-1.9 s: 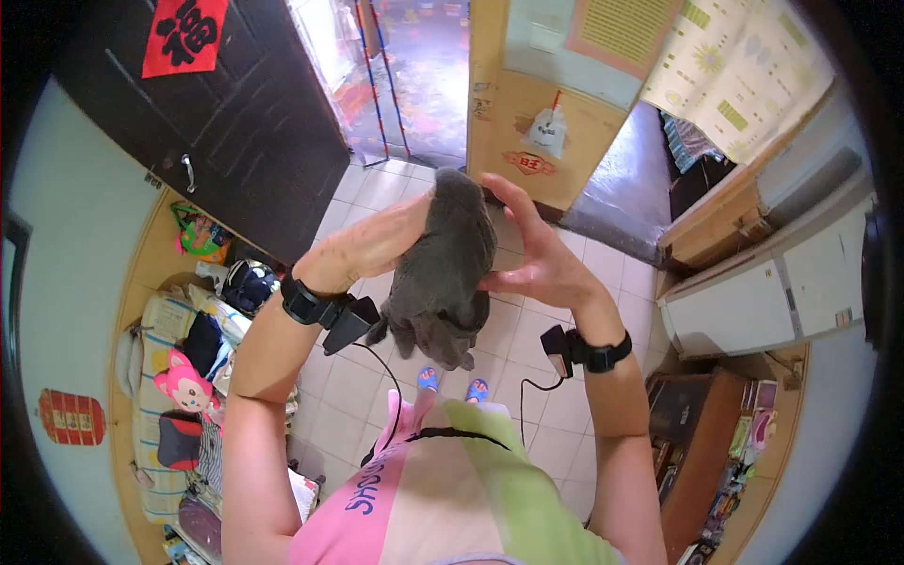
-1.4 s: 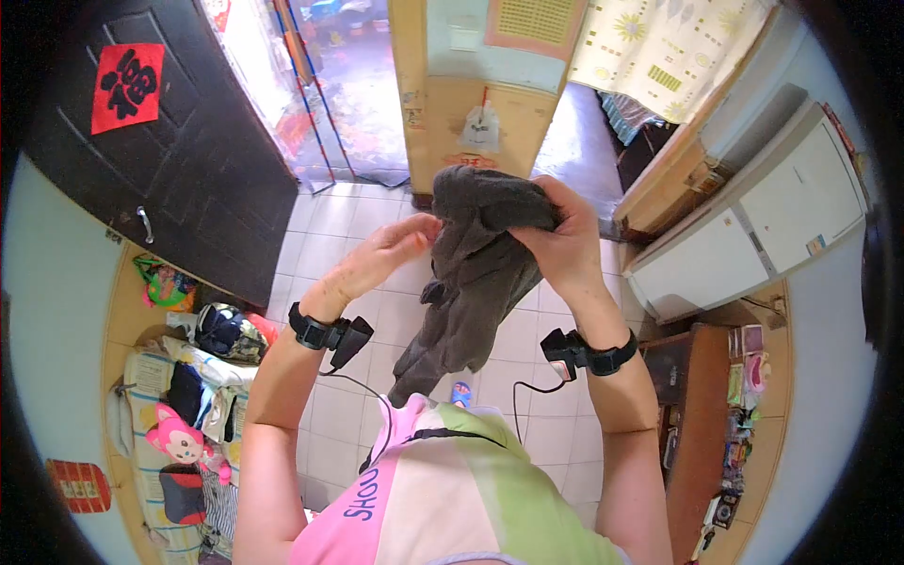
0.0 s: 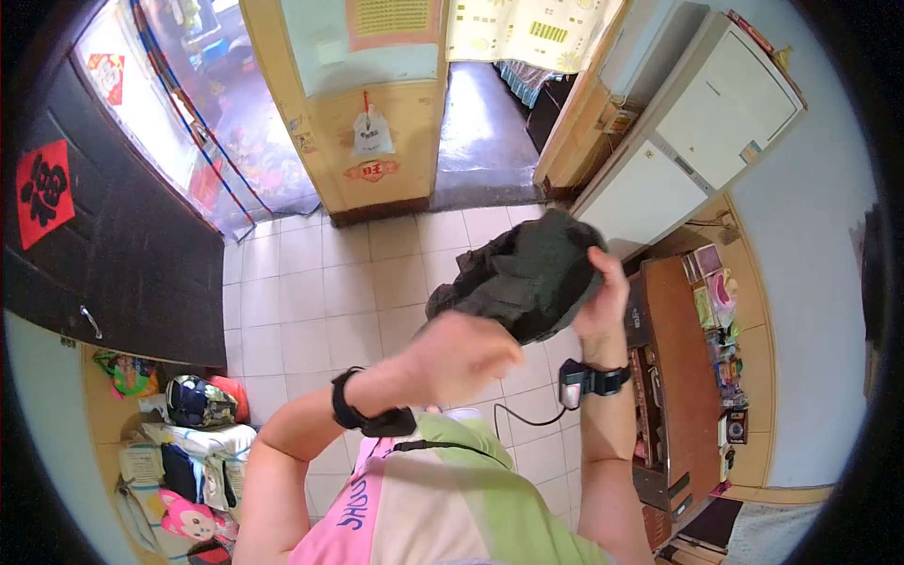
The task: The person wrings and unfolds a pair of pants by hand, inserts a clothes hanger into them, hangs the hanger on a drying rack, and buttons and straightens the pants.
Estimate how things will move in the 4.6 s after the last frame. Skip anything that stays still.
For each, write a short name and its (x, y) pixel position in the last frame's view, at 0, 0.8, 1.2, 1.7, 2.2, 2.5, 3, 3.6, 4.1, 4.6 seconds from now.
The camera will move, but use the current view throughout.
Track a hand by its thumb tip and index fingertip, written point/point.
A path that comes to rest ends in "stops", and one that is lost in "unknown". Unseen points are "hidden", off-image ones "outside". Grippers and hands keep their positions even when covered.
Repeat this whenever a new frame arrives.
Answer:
dark gray pants: (530, 278) (545, 303) (543, 304) (509, 303) (511, 313) (517, 310) (526, 313) (507, 285) (536, 229) (488, 245)
left hand: (500, 356)/(515, 337) (479, 272)/(506, 256) (482, 257)/(503, 247) (470, 271)/(492, 249) (468, 297)/(472, 285) (460, 291)/(471, 280) (461, 317)/(464, 303) (404, 215)/(397, 207) (469, 315)/(467, 306) (472, 164)/(486, 164)
right hand: (598, 247)/(564, 226) (657, 251)/(613, 223) (605, 284)/(583, 233) (565, 315)/(545, 252) (551, 306)/(536, 252) (565, 301)/(547, 251) (594, 285)/(569, 247) (602, 261)/(566, 220) (626, 201)/(600, 162) (579, 248)/(570, 251)

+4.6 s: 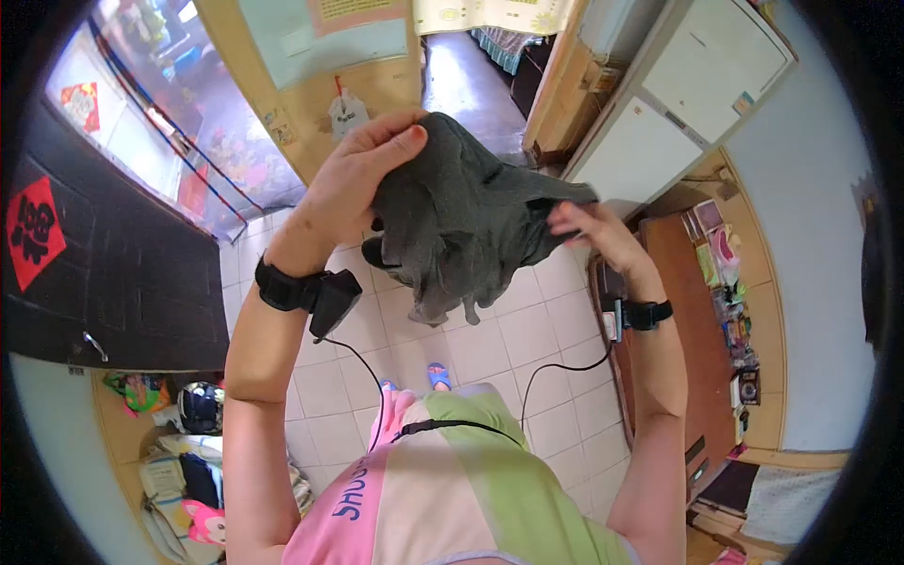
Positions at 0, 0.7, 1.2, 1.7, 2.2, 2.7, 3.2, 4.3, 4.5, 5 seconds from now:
dark gray pants: (459, 215) (487, 245) (452, 252) (454, 233) (483, 255) (505, 250) (518, 266) (468, 271) (456, 261) (498, 273)
left hand: (420, 130)/(440, 128) (496, 250)/(514, 220) (456, 230)/(470, 212) (517, 300)/(524, 260) (454, 244)/(463, 246) (437, 307)/(443, 309) (490, 278)/(492, 278) (406, 243)/(413, 239) (368, 208)/(376, 204) (413, 200)/(427, 211)
right hand: (563, 210)/(555, 214) (451, 276)/(434, 253) (461, 292)/(448, 281) (529, 206)/(490, 196) (561, 196)/(524, 176) (581, 207)/(550, 178) (586, 235)/(558, 203) (526, 227)/(515, 225) (547, 219)/(535, 233) (603, 187)/(576, 190)

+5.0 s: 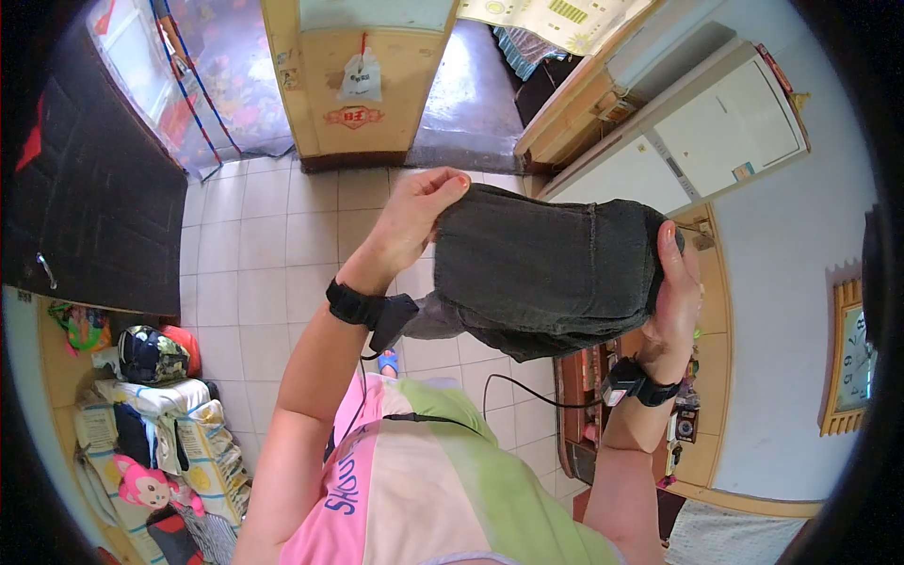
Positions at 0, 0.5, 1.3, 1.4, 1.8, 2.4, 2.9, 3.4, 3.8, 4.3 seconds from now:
dark gray pants: (541, 273) (536, 274) (593, 310) (595, 317) (533, 293) (454, 202) (369, 158) (327, 185) (265, 23) (340, 226)
left hand: (462, 177)/(468, 193) (465, 208)/(474, 220) (485, 277)/(489, 239) (477, 295)/(485, 258) (404, 209)/(409, 199) (370, 101)/(383, 89) (197, 75)/(187, 78) (198, 106)/(201, 107) (127, 34)/(135, 31) (225, 178)/(231, 171)
right hand: (666, 222)/(634, 216) (654, 213)/(623, 214) (706, 304)/(687, 267) (706, 314)/(687, 281) (706, 263)/(690, 248) (605, 184)/(589, 177) (578, 127)/(569, 111) (496, 79)/(488, 73) (520, 29)/(503, 25) (483, 96)/(468, 95)

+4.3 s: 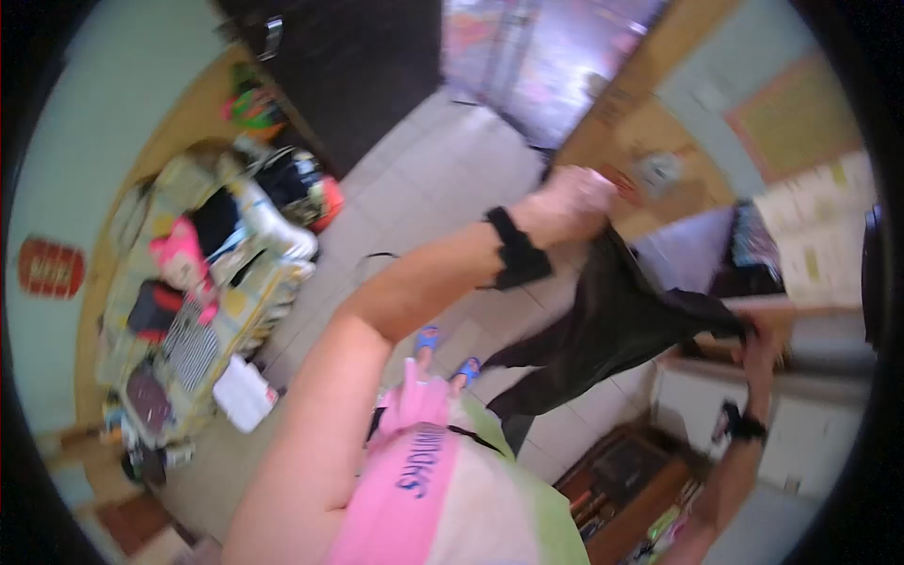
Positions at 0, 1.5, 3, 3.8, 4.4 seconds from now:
dark gray pants: (614, 325) (610, 195) (542, 42) (535, 220) (521, 47)
left hand: (584, 203)/(589, 200) (493, 13)/(504, 14) (489, 226)/(492, 226) (431, 105)/(442, 102) (430, 2)/outside
right hand: (748, 330)/(742, 318) (772, 208)/(764, 190) (656, 228)/(648, 228) (724, 254)/(715, 218) (648, 120)/(645, 102)

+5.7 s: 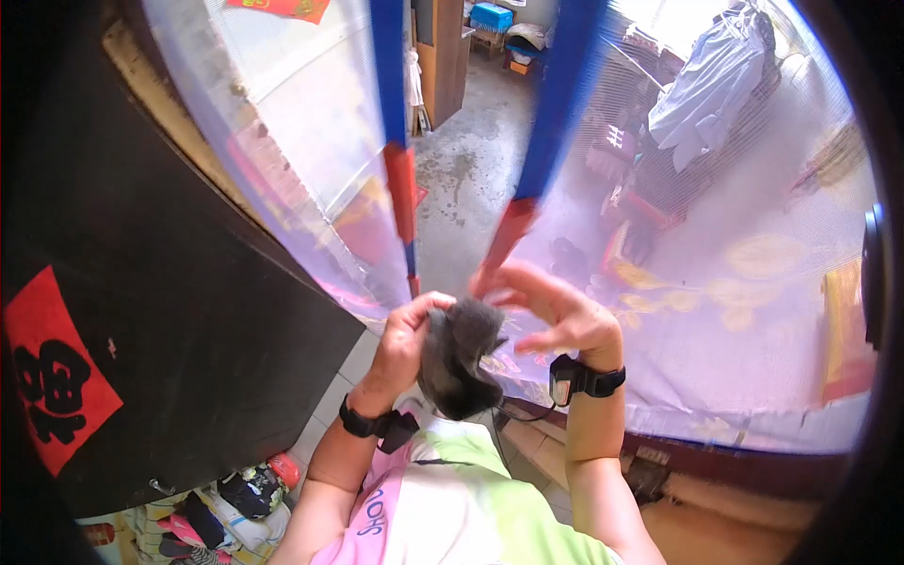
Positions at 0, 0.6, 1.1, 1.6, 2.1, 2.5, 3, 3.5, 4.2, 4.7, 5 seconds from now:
dark gray pants: (459, 356) (520, 79) (563, 31) (564, 10) outside outside outside outside outside outside outside
floral mesh door curtain: (551, 212) (573, 101) outside stops
left hand: (445, 318)/(462, 312) (505, 57)/(518, 60) (557, 26)/(563, 29) outside outside outside outside outside outside outside outside
right hand: (516, 347)/(494, 260) (770, 161)/(778, 155) (575, 20)/(576, 18) (586, 1)/(588, 4) outside/(588, 5) (584, 13)/(581, 11) (584, 22)/(582, 18) (573, 22)/(557, 18) outside outside outside

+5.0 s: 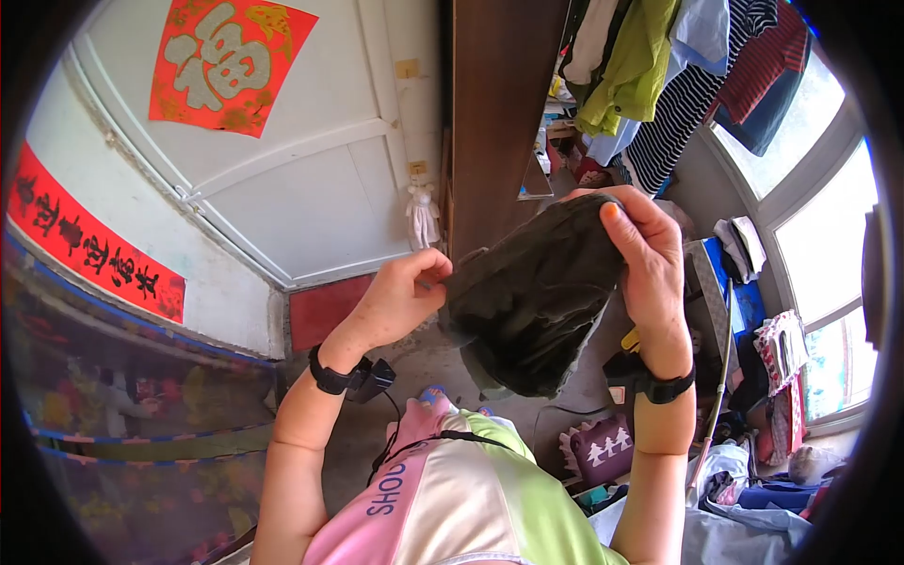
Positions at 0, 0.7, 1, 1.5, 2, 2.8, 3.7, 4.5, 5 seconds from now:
dark gray pants: (534, 297) (562, 301) (537, 288) (484, 250) (493, 205) (517, 265) (650, 416) (669, 472) (668, 469)
left hand: (438, 291)/(449, 275) (573, 202)/(568, 189) (561, 168)/(555, 160) (418, 100)/(410, 92) (368, 62)/(363, 58) (428, 184)/(439, 179) (606, 252)/(608, 253) (741, 351)/(745, 358) (743, 356)/(755, 359)
right hand: (607, 204)/(580, 198) (596, 256)/(615, 223) (535, 316)/(568, 290) (598, 249)/(602, 236) (674, 159)/(667, 137) (636, 293)/(629, 283) (720, 482)/(725, 457) outside/(624, 543) outside/(591, 544)

